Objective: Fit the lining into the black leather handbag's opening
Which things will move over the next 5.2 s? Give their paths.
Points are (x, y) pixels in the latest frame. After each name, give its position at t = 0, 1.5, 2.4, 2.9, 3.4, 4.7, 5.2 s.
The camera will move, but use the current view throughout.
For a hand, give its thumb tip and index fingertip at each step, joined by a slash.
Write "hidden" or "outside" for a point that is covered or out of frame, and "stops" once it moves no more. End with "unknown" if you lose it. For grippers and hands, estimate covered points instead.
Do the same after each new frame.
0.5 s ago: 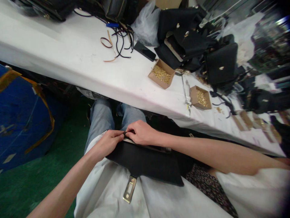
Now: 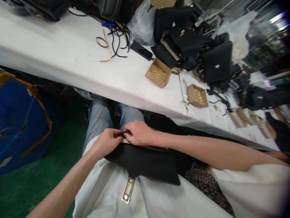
black leather handbag with gold clasp: (142, 159) (142, 157) (144, 157) (144, 155) (142, 149) hidden hidden
left hand: (124, 139)/(126, 141) (124, 137)/(125, 137) (122, 133)/(127, 131) (121, 135)/(126, 133) (121, 134)/(126, 134) unknown
right hand: (126, 135)/(126, 135) (128, 137)/(124, 136) (131, 139)/(130, 138) (131, 138)/(130, 131) (131, 134)/(128, 129) (163, 71)/(164, 72) (163, 71)/(164, 72)

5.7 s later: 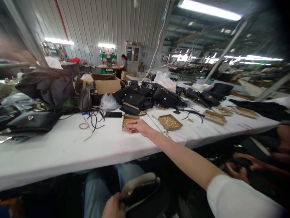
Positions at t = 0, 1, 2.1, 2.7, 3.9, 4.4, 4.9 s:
right hand: (126, 126)/(126, 126) (132, 200)/(130, 205) (125, 206)/(124, 209) (124, 205)/(123, 210) (123, 210)/(120, 204) stops

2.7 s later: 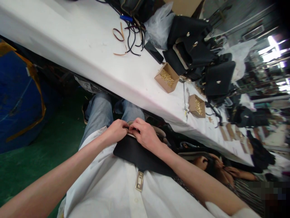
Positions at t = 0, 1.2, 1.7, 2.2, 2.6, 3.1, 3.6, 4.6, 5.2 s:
black leather handbag with gold clasp: (142, 154) (144, 154) (144, 154) (144, 154) (148, 156) (152, 157) (153, 158) (160, 157) (154, 138)
left hand: (127, 130)/(130, 133) (126, 131)/(128, 135) (127, 131)/(130, 134) (129, 130)/(130, 132) (132, 133)/(129, 124) (130, 135)/(127, 129) (127, 135)/(126, 128) (136, 143)/(130, 125) (117, 116)/(134, 128)
right hand: (132, 130)/(131, 132) (130, 132)/(130, 127) (130, 132)/(130, 128) (130, 131)/(130, 127) (132, 132)/(132, 127) (133, 134)/(132, 133) (133, 133)/(133, 133) (151, 129)/(149, 131) (152, 164)/(152, 164)

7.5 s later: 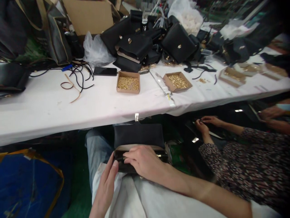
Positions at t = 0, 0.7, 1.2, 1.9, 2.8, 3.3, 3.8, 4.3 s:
black leather handbag with gold clasp: (140, 147) (139, 146) (137, 146) (133, 145) (134, 145) (135, 147) stops
left hand: (115, 162)/(114, 153) (114, 159)/(115, 146) (116, 160)/(115, 147) (118, 160)/(114, 146) (119, 162)/(113, 148) (120, 162)/(114, 150) (123, 163)/(119, 149) (124, 166)/(116, 150)
right hand: (126, 159)/(125, 162) (122, 159)/(122, 160) (120, 155)/(116, 153) (122, 156)/(113, 155) (119, 157)/(113, 157) (117, 159)/(117, 159) (120, 160)/(122, 161) (121, 162)/(122, 162)

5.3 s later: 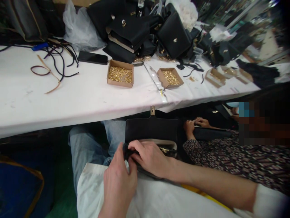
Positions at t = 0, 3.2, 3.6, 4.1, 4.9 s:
black leather handbag with gold clasp: (151, 144) (144, 151) (144, 153) (143, 148) (142, 147)
left hand: (129, 159)/(123, 144) (118, 165)/(125, 155) (119, 164)/(124, 154) (120, 164)/(126, 160) (121, 165)/(123, 152)
right hand: (133, 153)/(130, 151) (160, 92)/(160, 89) (132, 149)/(126, 151) (129, 163)/(122, 165) (128, 161)/(124, 164)

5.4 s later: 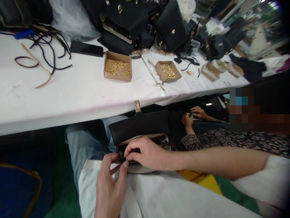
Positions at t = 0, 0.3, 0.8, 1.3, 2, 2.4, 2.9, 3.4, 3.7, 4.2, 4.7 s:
left hand: (126, 162)/(122, 157) (123, 160)/(121, 161) (121, 162)/(119, 160) (121, 163)/(120, 161) (122, 165)/(120, 161) (118, 164)/(117, 159) (117, 164)/(114, 152) (112, 156)/(113, 151) (112, 154)/(113, 149) (113, 151)/(116, 146) (112, 152)/(115, 146)
right hand: (129, 157)/(125, 159) (128, 160)/(124, 162) (124, 158)/(122, 158) (124, 159)/(123, 159) (128, 172)/(126, 168) (126, 168)/(126, 170) (121, 155)/(120, 157) (123, 159)/(122, 161) (119, 154)/(117, 156) (117, 149)/(115, 151) (117, 148)/(115, 152)

